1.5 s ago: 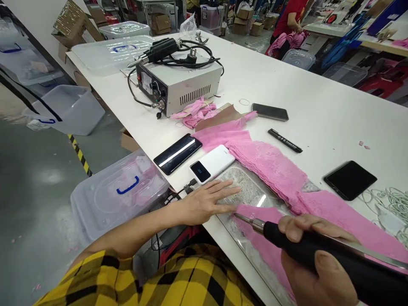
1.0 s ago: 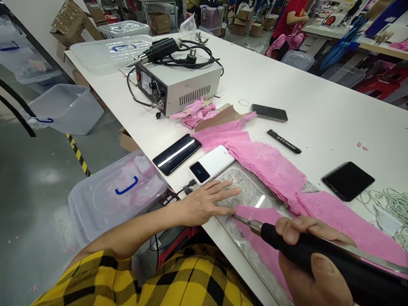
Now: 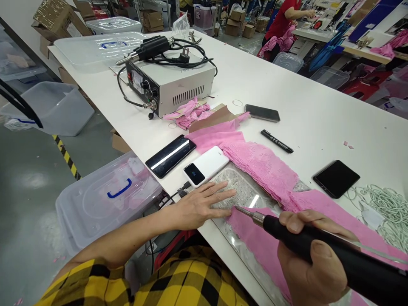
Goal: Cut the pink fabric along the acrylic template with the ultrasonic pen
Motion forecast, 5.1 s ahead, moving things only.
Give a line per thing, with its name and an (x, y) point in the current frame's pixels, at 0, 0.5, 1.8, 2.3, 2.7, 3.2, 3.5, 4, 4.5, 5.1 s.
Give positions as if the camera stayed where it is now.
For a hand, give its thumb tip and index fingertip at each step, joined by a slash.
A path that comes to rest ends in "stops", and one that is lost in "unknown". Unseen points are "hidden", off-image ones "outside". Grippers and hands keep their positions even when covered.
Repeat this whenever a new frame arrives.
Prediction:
black ultrasonic cutting pen: (328, 251) (337, 258) outside outside outside outside outside outside outside hidden
left hand: (207, 205)/(230, 213) (205, 205)/(230, 213) (248, 233)/(256, 228) (248, 234)/(256, 227) (245, 229)/(256, 226) (271, 252)/(292, 255) (266, 238)/(280, 235) (256, 234)/(270, 232) (250, 231)/(268, 230) (244, 229)/(268, 231)
right hand: (311, 238)/(315, 229) (313, 239)/(316, 230) (374, 247)/(380, 238) (371, 242)/(377, 237) outside outside outside outside outside outside

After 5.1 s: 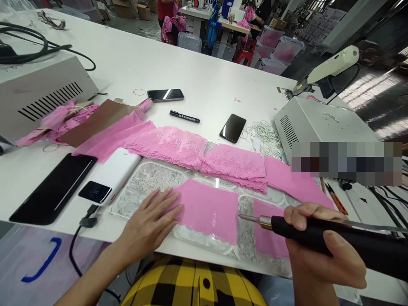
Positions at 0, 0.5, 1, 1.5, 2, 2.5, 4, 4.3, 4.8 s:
black ultrasonic cutting pen: (341, 241) (339, 236) (336, 234) (345, 260) (339, 258) (311, 216) (280, 198) (271, 195) (253, 194)
left hand: (172, 217)/(186, 206) (172, 217)/(185, 206) (172, 217)/(185, 206) (172, 217)/(184, 206) (172, 218)/(184, 207) (198, 215)/(208, 203) (182, 219)/(188, 200) (171, 221)/(178, 203) (158, 230)/(168, 211)
right hand: (327, 232)/(318, 220) (317, 227)/(312, 214) (309, 222)/(307, 214) (331, 256)/(317, 238) (320, 249)/(312, 239) (286, 203)/(286, 194) (255, 188)/(256, 182) (246, 185)/(247, 180) (237, 183)/(240, 176)

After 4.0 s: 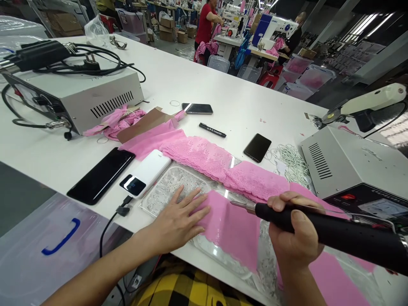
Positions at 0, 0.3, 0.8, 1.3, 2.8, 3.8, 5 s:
black ultrasonic cutting pen: (322, 228) (311, 222) (291, 217) (270, 207) (239, 212) (235, 218) outside
left hand: (203, 226)/(210, 209) (192, 226)/(201, 209) (180, 232)/(191, 215) (177, 238)/(186, 220) (171, 244)/(181, 229) (171, 244)/(180, 230) (292, 271)/(293, 257)
right hand: (292, 211)/(293, 205) (282, 206)/(282, 201) (273, 202)/(276, 196) (253, 196)/(256, 192) (220, 202)/(224, 197) (214, 207)/(218, 203) outside

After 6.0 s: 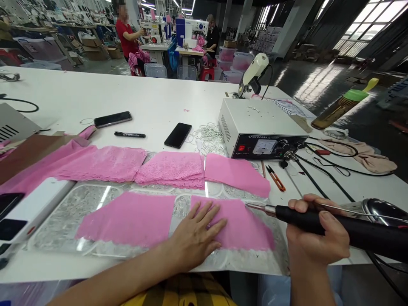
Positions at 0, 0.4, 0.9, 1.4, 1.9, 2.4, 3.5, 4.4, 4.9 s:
black ultrasonic cutting pen: (341, 227) (333, 221) (372, 251) (347, 237) (326, 217) (326, 215) (404, 276) outside (382, 261)
left hand: (222, 245)/(226, 219) (227, 248)/(231, 221) (244, 248)/(247, 223) (244, 249)/(247, 223) (246, 250)/(249, 223) (245, 250)/(248, 223) (243, 245)/(247, 222) stops
right hand: (323, 218)/(318, 207) (314, 214)/(312, 204) (354, 239)/(349, 225) (332, 226)/(329, 214) (305, 209)/(303, 197) (297, 203)/(299, 200) (375, 258)/(370, 246) (383, 267)/(376, 257) (358, 249)/(356, 239)

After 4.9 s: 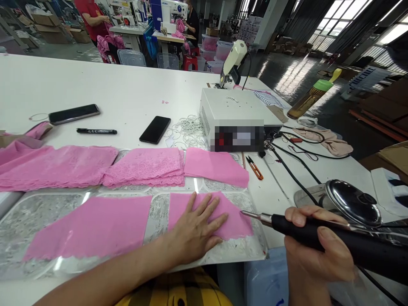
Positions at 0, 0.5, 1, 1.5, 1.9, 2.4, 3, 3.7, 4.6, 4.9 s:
black ultrasonic cutting pen: (338, 241) (328, 233) (323, 229) (309, 218) (292, 213) (271, 198) (264, 196) (240, 195) (216, 203) (213, 200)
left hand: (222, 239)/(228, 215) (223, 240)/(228, 215) (224, 241)/(228, 216) (223, 242)/(228, 216) (225, 243)/(229, 217) (225, 253)/(225, 222) (199, 241)/(196, 213) (189, 238)/(189, 211) (165, 279)/(173, 254) (162, 281)/(172, 259)
right hand: (320, 231)/(318, 222) (307, 222)/(304, 213) (303, 220)/(302, 214) (287, 209)/(287, 202) (286, 210)/(289, 204) (257, 192)/(256, 185) (243, 191)/(243, 186) (220, 191)/(220, 183) (203, 198)/(205, 190) (199, 195)/(201, 185)

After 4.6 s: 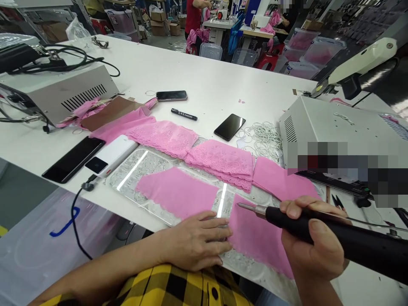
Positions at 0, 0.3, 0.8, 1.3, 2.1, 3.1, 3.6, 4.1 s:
black ultrasonic cutting pen: (335, 237) (329, 231) (323, 223) (326, 237) (327, 246) hidden hidden hidden
pink lace fabric piece: (260, 238) (260, 238) (260, 238) (260, 238) (260, 238) (262, 220) (256, 227) (192, 195)
left hand: (225, 264)/(232, 247) (224, 264)/(230, 250) (223, 263)/(229, 250) (223, 268)/(229, 252) (223, 267)/(229, 253) (310, 300)/(297, 282) (304, 244)/(294, 241) (159, 181)/(153, 183)
right hand: (308, 220)/(312, 213) (303, 214)/(308, 206) (295, 207)/(300, 203) (302, 223)/(304, 215) (304, 233)/(302, 225) unknown

